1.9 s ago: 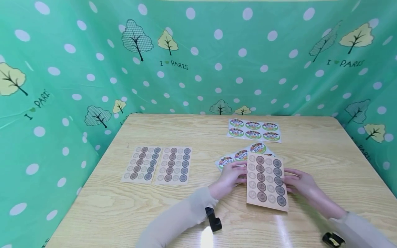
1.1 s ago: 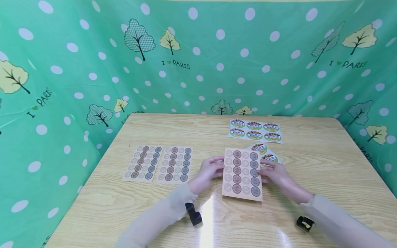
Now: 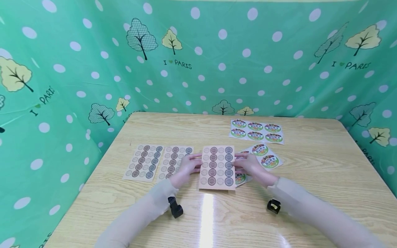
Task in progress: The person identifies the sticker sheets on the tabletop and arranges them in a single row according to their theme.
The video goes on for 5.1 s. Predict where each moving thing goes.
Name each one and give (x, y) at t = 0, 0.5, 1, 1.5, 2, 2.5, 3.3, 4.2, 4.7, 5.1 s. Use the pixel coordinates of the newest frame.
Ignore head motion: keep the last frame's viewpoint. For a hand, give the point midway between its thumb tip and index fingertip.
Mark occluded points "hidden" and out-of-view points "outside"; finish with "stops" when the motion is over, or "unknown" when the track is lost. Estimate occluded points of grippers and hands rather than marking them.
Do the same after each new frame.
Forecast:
brown sheet of round stickers: (218, 167) (211, 166) (207, 165) (205, 166) stops
left hand: (200, 159) (194, 159) (191, 159) (189, 158) (189, 158) (189, 158) (190, 154) (211, 156) (220, 156) (225, 157)
right hand: (232, 160) (224, 159) (219, 159) (217, 160) (217, 160) (217, 159) (220, 154) (250, 152) (260, 152) (265, 151)

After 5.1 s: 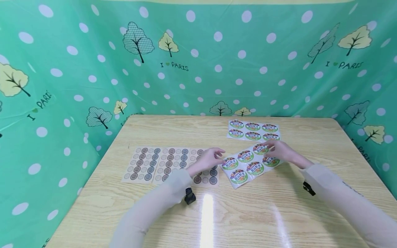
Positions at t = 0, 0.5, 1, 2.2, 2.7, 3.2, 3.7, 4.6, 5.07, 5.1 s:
white sheet of colorful oval stickers: (251, 163) (251, 163) (251, 163) (251, 163) (251, 164) (254, 166) (256, 168) (253, 171) stops
left hand: (223, 158) (227, 158) stops
right hand: (263, 151) (266, 151) (267, 152) (270, 154) (273, 155) (281, 157) (287, 165) (283, 176) (281, 178) (281, 178)

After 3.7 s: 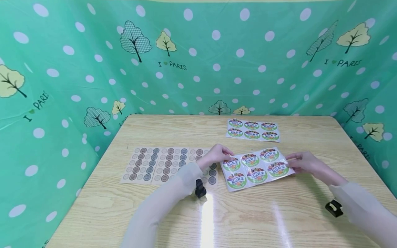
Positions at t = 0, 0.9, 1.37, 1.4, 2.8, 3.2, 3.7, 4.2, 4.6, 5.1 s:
left hand: (232, 159) (231, 156) (229, 157) (229, 158) (230, 160) (230, 159) (230, 149) (230, 141) (229, 136) (228, 133)
right hand: (286, 163) (283, 175) (280, 177) (280, 177) (284, 178) (285, 177) (284, 163) (283, 149) (281, 143) (279, 136)

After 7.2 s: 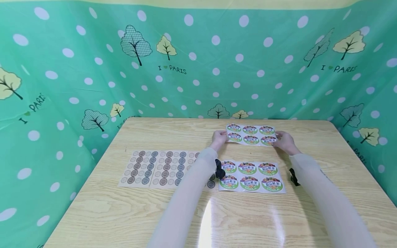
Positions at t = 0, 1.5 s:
white sheet of colorful oval stickers: (251, 135) (260, 141)
right hand: (275, 138) (289, 140)

